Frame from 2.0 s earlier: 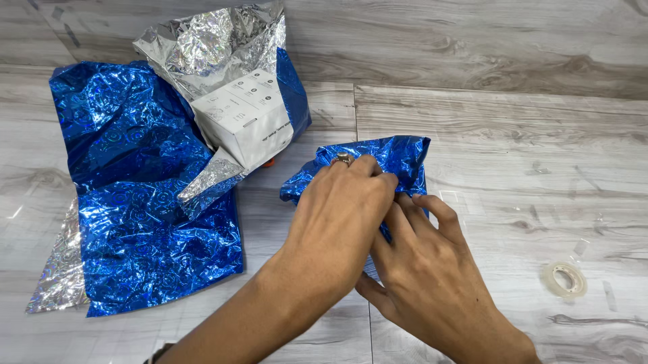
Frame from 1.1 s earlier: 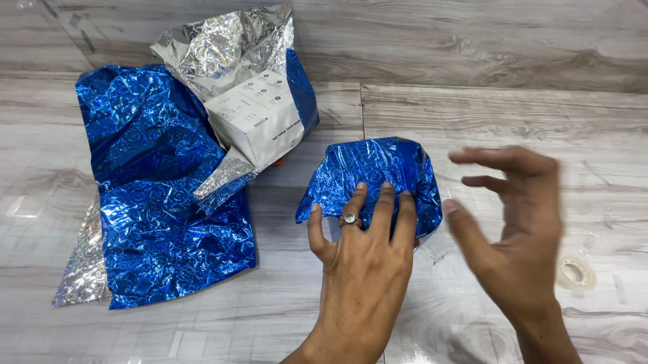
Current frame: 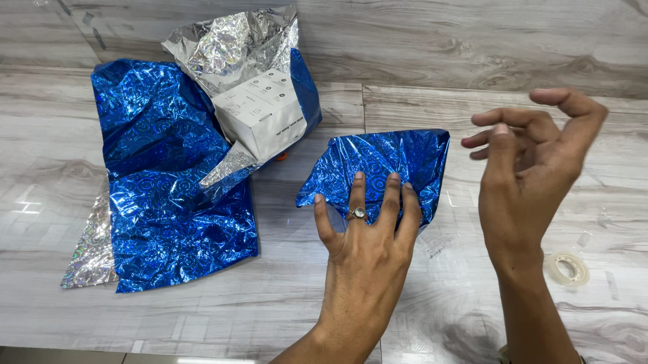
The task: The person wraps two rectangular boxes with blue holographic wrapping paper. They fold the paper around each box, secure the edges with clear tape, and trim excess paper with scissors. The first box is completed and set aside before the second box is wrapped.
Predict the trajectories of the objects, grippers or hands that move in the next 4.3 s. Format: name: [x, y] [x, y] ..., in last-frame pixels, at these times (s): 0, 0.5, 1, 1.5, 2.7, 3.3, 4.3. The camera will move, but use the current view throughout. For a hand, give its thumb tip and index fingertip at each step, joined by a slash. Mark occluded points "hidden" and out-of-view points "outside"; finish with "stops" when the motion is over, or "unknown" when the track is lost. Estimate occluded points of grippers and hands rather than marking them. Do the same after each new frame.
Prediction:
box wrapped in blue holographic paper: [377, 182] [379, 183] [381, 184] [387, 198] [387, 196] [391, 193] [391, 193]
left hand: [389, 239]/[409, 194] [400, 242]/[409, 187] [416, 236]/[418, 190] [431, 254]/[418, 159] [291, 131]/[276, 107] [349, 144]/[343, 136] [382, 250]/[370, 197]
right hand: [479, 125]/[523, 93] [435, 147]/[491, 103] [438, 136]/[488, 96] [425, 189]/[456, 150] [358, 241]/[361, 192] [357, 240]/[361, 196] [363, 242]/[403, 201]

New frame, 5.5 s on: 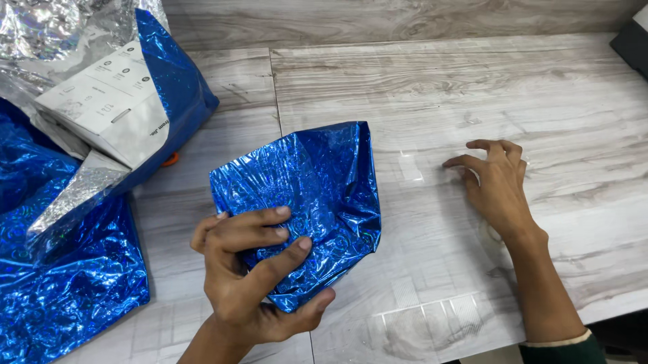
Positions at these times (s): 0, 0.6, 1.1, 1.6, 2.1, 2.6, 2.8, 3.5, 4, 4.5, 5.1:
box wrapped in blue holographic paper: [302, 207] [311, 215] [313, 218] [310, 224] [307, 219] [305, 215] [301, 220] [304, 212] [305, 217] [303, 216] [291, 251]
strip of clear tape: hidden [452, 165] [393, 228] [404, 239] [326, 219] [330, 202] [356, 184] [338, 209] [333, 215] hidden hidden
left hand: [333, 290]/[306, 250] [349, 300]/[316, 257] [350, 297]/[321, 265] [343, 307]/[320, 256] [339, 304]/[320, 256] [339, 301]/[317, 268] [338, 305]/[317, 270] [335, 298]/[314, 271] [336, 296]/[319, 265] [335, 300]/[317, 262] [301, 180]/[316, 129]
right hand: [461, 178]/[447, 169] [453, 173]/[455, 170] [416, 218]/[418, 215] [398, 226]/[394, 233] [332, 239]/[323, 235] [342, 235]/[333, 224] [368, 201]/[356, 191] [351, 234]/[341, 234] [406, 252]/[346, 256] [418, 220]/[396, 183] [338, 213]/[326, 188]

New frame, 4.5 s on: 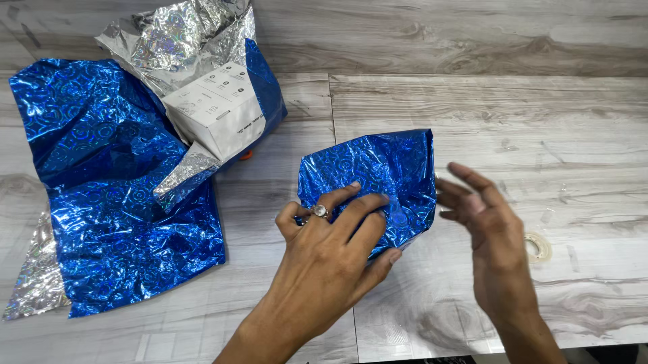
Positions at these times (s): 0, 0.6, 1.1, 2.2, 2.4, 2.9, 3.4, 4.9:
box wrapped in blue holographic paper: [370, 190] [357, 220] [350, 227] [351, 232] [351, 234] [350, 237] [353, 235] [357, 236]
left hand: [394, 260]/[379, 229] [370, 161]/[384, 121] [340, 189]/[353, 184] [333, 239]/[350, 212] [336, 234]/[347, 210] [346, 206]/[342, 202] [349, 197]/[341, 210] [359, 198]/[326, 116]
right hand: [468, 199]/[448, 169] [398, 191]/[390, 168] [391, 240]/[369, 203] [351, 279]/[371, 206] [341, 255]/[363, 199] [374, 167]/[374, 164] [385, 152]/[387, 129] [362, 166]/[373, 139]

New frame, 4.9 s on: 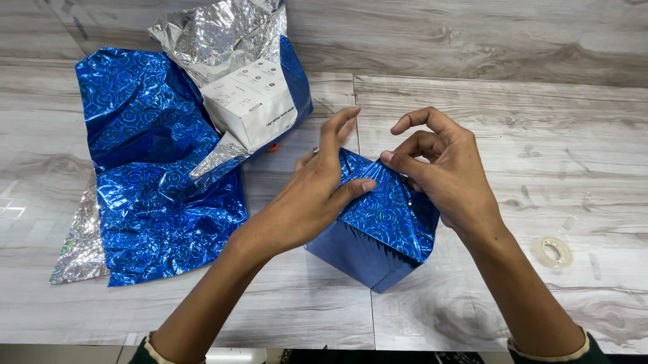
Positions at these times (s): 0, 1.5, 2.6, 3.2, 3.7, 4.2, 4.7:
box wrapped in blue holographic paper: [375, 222] [366, 233] [365, 231] [366, 193] [372, 191] [432, 176] [441, 174]
left hand: [378, 185]/[351, 109] [366, 204]/[348, 167] [349, 188]/[345, 195] [370, 245]/[373, 223] [376, 243]/[361, 210] [439, 230]/[433, 203] [446, 229]/[438, 202]
right hand: [382, 157]/[393, 132] [373, 201]/[365, 182] [393, 299]/[381, 151] [398, 282]/[422, 224] [541, 230]/[539, 215] [536, 196]/[536, 183] [527, 179]/[523, 172]

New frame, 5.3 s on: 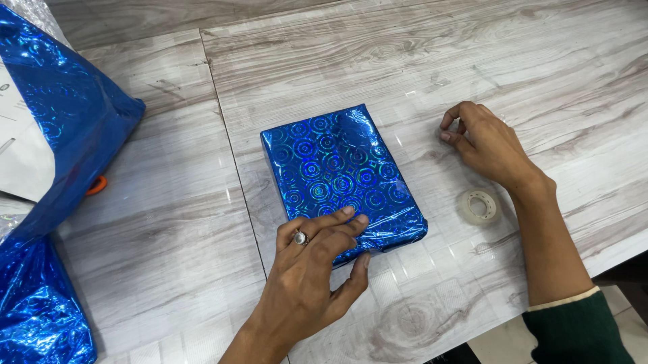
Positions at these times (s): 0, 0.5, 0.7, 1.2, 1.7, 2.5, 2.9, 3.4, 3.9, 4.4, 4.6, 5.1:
box wrapped in blue holographic paper: [342, 184] [346, 177] [348, 177] [346, 177] [343, 189] [330, 211] [324, 204] [325, 211] [332, 223] [332, 212] [327, 208] [228, 66]
strip of clear tape: [441, 135] [441, 135] [441, 135] [444, 133] [446, 124] [366, 256] [360, 239] [363, 233] hidden hidden hidden hidden
left hand: [364, 256]/[352, 240] [366, 252]/[355, 239] [365, 251]/[354, 238] [366, 250]/[356, 237] [367, 261]/[361, 230] [357, 269]/[341, 226] [355, 269]/[338, 223] [360, 270]/[347, 249] [359, 272]/[346, 255] [349, 276]/[359, 266] [332, 274]/[348, 256] [183, 180]/[168, 163]
right hand: [444, 137]/[449, 130] [447, 130]/[449, 124] [458, 135]/[441, 118] [448, 128]/[447, 126] [447, 123]/[451, 116] [366, 275]/[383, 253] [371, 251]/[384, 243] [356, 236]/[376, 199] [395, 249]/[402, 220] [375, 278]/[365, 236] [356, 279]/[348, 227] [255, 123]/[243, 67]

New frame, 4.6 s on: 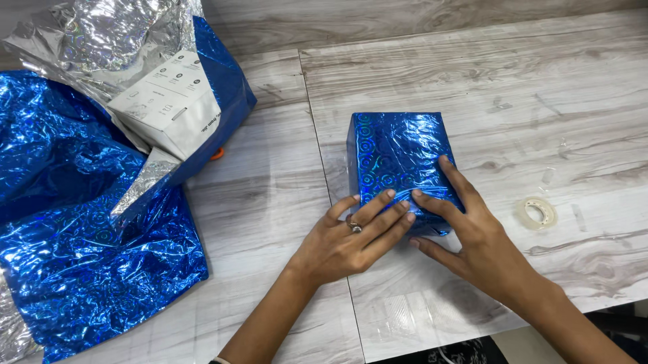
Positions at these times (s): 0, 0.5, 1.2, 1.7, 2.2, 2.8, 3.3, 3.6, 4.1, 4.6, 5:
box wrapped in blue holographic paper: [401, 172] [329, 71] [311, 43] stops
white printed box: [168, 105] [168, 105] [168, 105] [168, 105] [167, 97] [279, 161] [350, 194] [366, 188] [350, 182] [369, 190] [374, 195]
wrapping sheet with silver inside and blue outside: [147, 76] [147, 76] [147, 76] [130, 86] [167, 87] [257, 154] [339, 184] [354, 184] [335, 183] [301, 234] [308, 258]
crumpled blue holographic sheet: [89, 217] [89, 217] [89, 217] [89, 217] [89, 217] [89, 217] [89, 217] [41, 235] [27, 247] stops
left hand: [395, 234]/[411, 218] [284, 152]/[270, 142] [258, 153]/[263, 145] [194, 151]/[159, 159] [138, 150]/[103, 140] [169, 158]/[158, 145] [275, 197]/[273, 186] [200, 163]/[175, 150] [233, 139]/[276, 130] [200, 228]/[154, 164] [260, 301]/[255, 241]
right hand: [415, 241]/[413, 194] [338, 116]/[337, 73] [270, 79]/[291, 36] [158, 143]/[160, 81] [110, 107]/[124, 100] [239, 152]/[245, 148] [313, 175]/[319, 167] [329, 183]/[332, 179] [316, 226]/[315, 173] [360, 257]/[328, 204] [335, 273]/[327, 212]

